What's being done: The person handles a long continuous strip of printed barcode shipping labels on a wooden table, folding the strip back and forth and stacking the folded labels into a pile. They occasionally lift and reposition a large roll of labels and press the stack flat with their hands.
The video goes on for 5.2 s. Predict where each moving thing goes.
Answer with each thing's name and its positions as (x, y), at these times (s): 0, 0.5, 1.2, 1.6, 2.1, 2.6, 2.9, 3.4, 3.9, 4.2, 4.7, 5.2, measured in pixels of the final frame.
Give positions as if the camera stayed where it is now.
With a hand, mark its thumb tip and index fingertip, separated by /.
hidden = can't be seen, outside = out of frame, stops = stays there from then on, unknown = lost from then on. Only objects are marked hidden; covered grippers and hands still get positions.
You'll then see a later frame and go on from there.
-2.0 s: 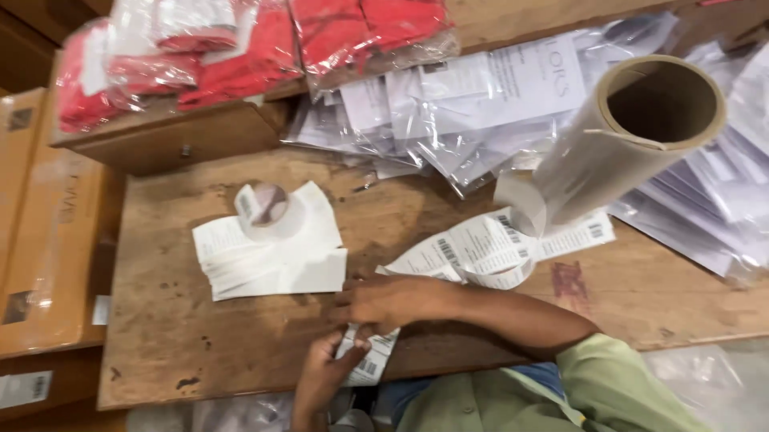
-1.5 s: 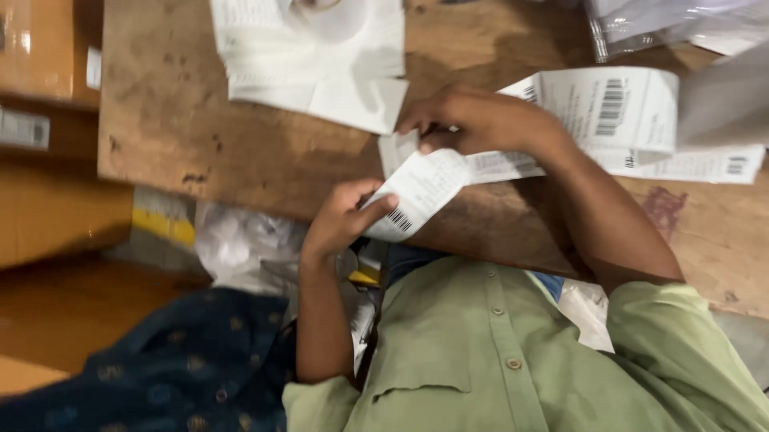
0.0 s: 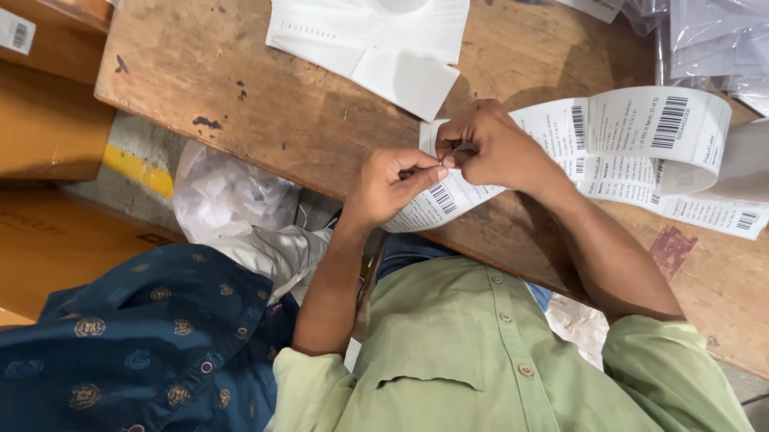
large film roll on cardboard core: (747, 158) (747, 158) (747, 158) (747, 158) (747, 158) (747, 158) outside outside (692, 61) (652, 82) (626, 108) (626, 108)
short barcode label strip: (613, 124) (607, 114) (612, 139) (612, 130) (591, 151) (547, 174) (541, 165) (535, 161) (539, 172) (557, 166) (597, 154) (624, 163)
long barcode label strip: (427, 204) (433, 201) (416, 202) (412, 195) (428, 245) (465, 236) (471, 235) (472, 228) (481, 221) (482, 218) (490, 219) (488, 234)
left hand: (443, 174)/(443, 169) (448, 165)/(447, 163) (441, 159)/(437, 154) (421, 181)/(421, 168) (457, 214)/(456, 175) (485, 227)/(497, 183) (492, 216)/(506, 176) (490, 205)/(503, 171) (499, 202)/(513, 160) (501, 202)/(507, 161) (502, 201)/(508, 163) (515, 207)/(514, 169)
right hand: (457, 162)/(450, 159) (461, 153)/(453, 151) (484, 157)/(478, 136) (495, 134)/(487, 119) (462, 138)/(461, 133) (624, 179)/(719, 152) (761, 199)/outside outside (591, 148)/outside (563, 164)/(720, 80) (658, 183)/outside (702, 244)/(705, 231)

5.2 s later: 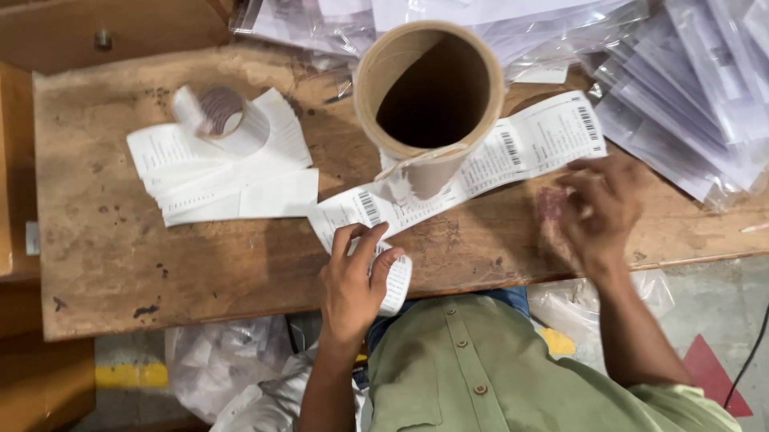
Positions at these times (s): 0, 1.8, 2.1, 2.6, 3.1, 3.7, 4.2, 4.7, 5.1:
short barcode label strip: (481, 166) (465, 182) stops
long barcode label strip: (394, 286) (484, 210) (488, 208) (457, 274) (463, 277) (462, 280) (446, 283) (454, 278) (462, 265)
left hand: (401, 254)/(384, 227) (421, 280)/(416, 283) (423, 278)/(418, 277) (428, 268)/(427, 266) (432, 273)/(426, 271) (430, 270)/(425, 263) (423, 272)/(418, 267) (427, 268)/(425, 262) (423, 297)/(418, 276)

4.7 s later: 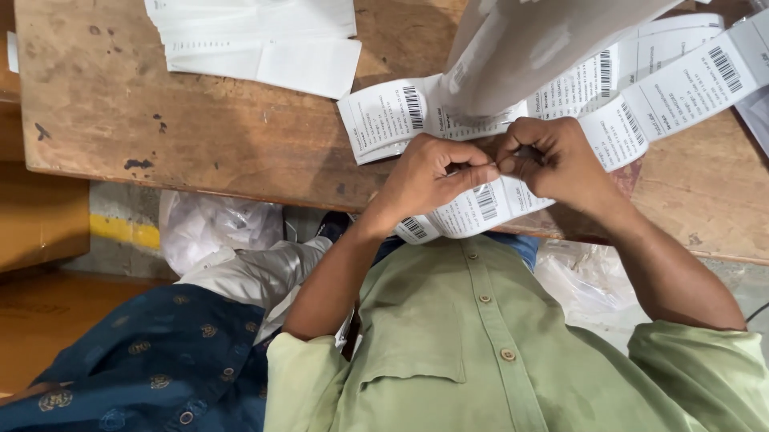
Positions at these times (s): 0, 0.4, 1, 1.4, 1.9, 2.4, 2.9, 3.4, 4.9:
long barcode label strip: (519, 198) (530, 187) (544, 153) (515, 163) (479, 179) (493, 179) (507, 177) (562, 181) (600, 10)
left hand: (496, 178)/(493, 172) (475, 211)/(473, 188) (491, 160)/(498, 162) (485, 154)/(492, 163) (494, 116)/(505, 128) (509, 134)/(513, 88) (512, 182)/(521, 157) (558, 147)/(559, 131) (409, 49)/(410, 9)
right hand: (510, 166)/(505, 163) (528, 173)/(519, 153) (464, 279)/(450, 265) (421, 302)/(417, 295) (405, 300)/(384, 301) (407, 292)/(404, 282) (411, 285)/(400, 282) (559, 217)/(627, 181) outside

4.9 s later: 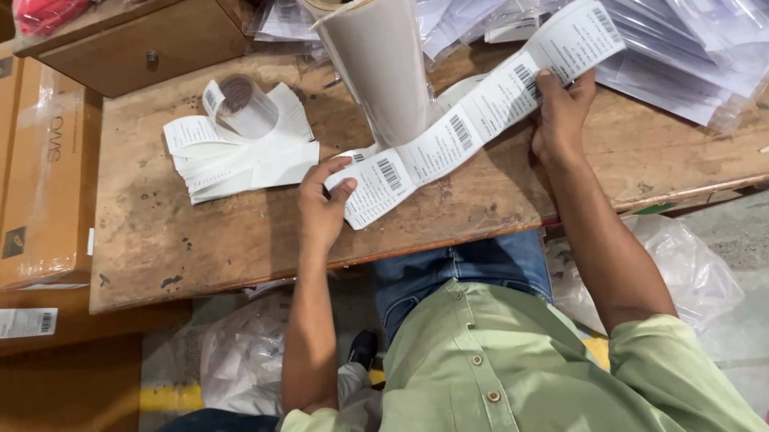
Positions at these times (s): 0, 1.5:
large film roll on cardboard core: (379, 66) (375, 43)
long barcode label strip: (469, 126) (457, 146)
left hand: (356, 182)/(350, 161) (451, 188)/(468, 177)
right hand: (545, 76)/(558, 56) (386, 114)/(419, 10)

